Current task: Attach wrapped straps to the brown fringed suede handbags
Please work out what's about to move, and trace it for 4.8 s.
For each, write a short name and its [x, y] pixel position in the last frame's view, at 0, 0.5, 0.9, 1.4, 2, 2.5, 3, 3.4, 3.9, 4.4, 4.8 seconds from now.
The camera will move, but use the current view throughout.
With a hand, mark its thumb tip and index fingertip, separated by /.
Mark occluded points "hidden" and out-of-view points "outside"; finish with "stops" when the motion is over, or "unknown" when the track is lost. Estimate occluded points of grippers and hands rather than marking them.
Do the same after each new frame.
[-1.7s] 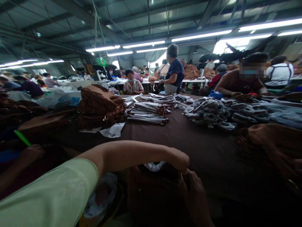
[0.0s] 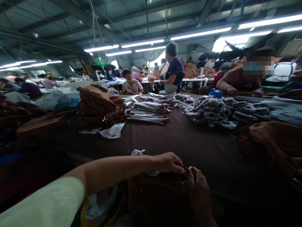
brown fringed suede handbag: [159, 195] [158, 197] [158, 198] [158, 201] [158, 199] [163, 201] [164, 203] [163, 204] [161, 199] [161, 203] [160, 200]
white paper-wrapped strap: [152, 173] [139, 153] [138, 154] [149, 183] [150, 179] [143, 162] [143, 163] [143, 163] [141, 160] [143, 163] [142, 159]
left hand: [186, 173]/[183, 173] [181, 174]/[179, 173] [180, 175]/[174, 175] [181, 172]/[177, 172] [185, 173]/[179, 173] [186, 176]/[180, 174] [187, 162]/[181, 170] [187, 162]/[180, 168] [191, 165]/[182, 173] [185, 170]/[179, 176] [191, 173]/[184, 175]
right hand: [189, 173]/[188, 169] [185, 176]/[185, 172] [183, 177]/[185, 171] [182, 176]/[183, 171] [180, 177]/[183, 170] [184, 174]/[186, 181] [184, 172]/[183, 179] [181, 174]/[182, 179] [185, 169]/[184, 178] [183, 171]/[183, 178] [185, 172]/[183, 177]

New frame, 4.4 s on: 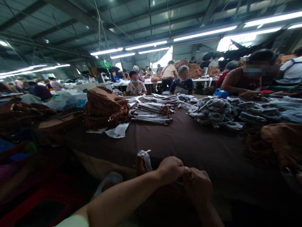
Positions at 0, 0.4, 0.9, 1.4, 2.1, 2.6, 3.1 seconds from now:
brown fringed suede handbag: [165, 202] [164, 199] [166, 209] [164, 201] [165, 201] [164, 203] [164, 207]
left hand: [189, 170]/[183, 176] [195, 173]/[188, 175] [198, 177]/[192, 181] [196, 177]/[188, 179] [195, 175]/[189, 178] [198, 177]/[188, 177] [193, 175]/[185, 179]
right hand: [187, 171]/[187, 178] [189, 173]/[188, 177] [185, 177]/[187, 180] [190, 175]/[190, 182] [188, 177]/[186, 181] stops

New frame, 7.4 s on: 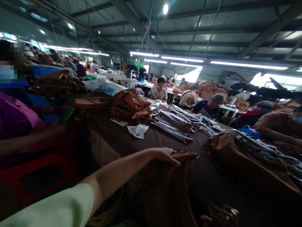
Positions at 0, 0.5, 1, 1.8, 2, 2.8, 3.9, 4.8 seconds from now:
brown fringed suede handbag: [168, 189] [171, 210] [171, 216] [168, 221] [167, 224] outside [173, 222] [172, 224]
left hand: [180, 167]/[177, 159] [154, 182]/[153, 176] [163, 198]/[160, 183] [165, 199]/[167, 196] [166, 203]/[168, 199] [175, 214]/[169, 204] [181, 199]/[174, 194] outside/[168, 216]

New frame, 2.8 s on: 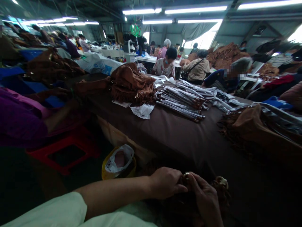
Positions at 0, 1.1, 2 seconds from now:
brown fringed suede handbag: [182, 205] [186, 199] [185, 202]
left hand: [188, 192]/[180, 181] [194, 180]/[185, 173] [189, 210]/[180, 193]
right hand: [188, 175]/[186, 175] [194, 163]/[192, 165] [188, 177]/[185, 180]

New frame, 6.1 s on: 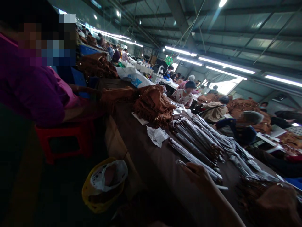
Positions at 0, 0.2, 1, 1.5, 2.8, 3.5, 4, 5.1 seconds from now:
white paper-wrapped strap: [208, 179] [213, 185] [228, 223] [227, 223] [228, 226] outside outside outside
right hand: [183, 166]/[188, 176] [192, 175]/[189, 176] [190, 214]/[192, 221] [189, 214]/[190, 222] [185, 208]/[184, 209] [192, 224]/outside [190, 220]/outside [183, 223]/outside

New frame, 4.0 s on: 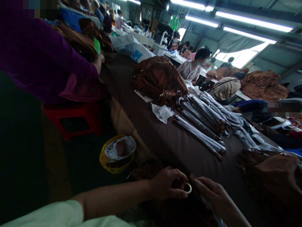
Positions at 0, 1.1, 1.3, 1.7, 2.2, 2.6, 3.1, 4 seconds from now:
brown fringed suede handbag: [175, 208] [174, 211] [173, 211] [172, 219] [170, 218] [170, 218] [170, 224] [171, 226]
white paper-wrapped strap: [210, 208] [207, 212] [211, 218] [215, 223] outside hidden hidden hidden
left hand: [188, 199]/[188, 183] [189, 207]/[185, 189] [188, 208]/[184, 191] [187, 220]/[186, 202] [185, 213]/[185, 198] [185, 213]/[186, 200] [187, 209]/[181, 203] [189, 206]/[184, 200]
right hand: [194, 180]/[193, 187] [188, 182]/[191, 193] [187, 184]/[194, 196] [190, 196]/[201, 204] [189, 200]/[195, 212] [189, 201]/[193, 214] [187, 198]/[193, 213] unknown

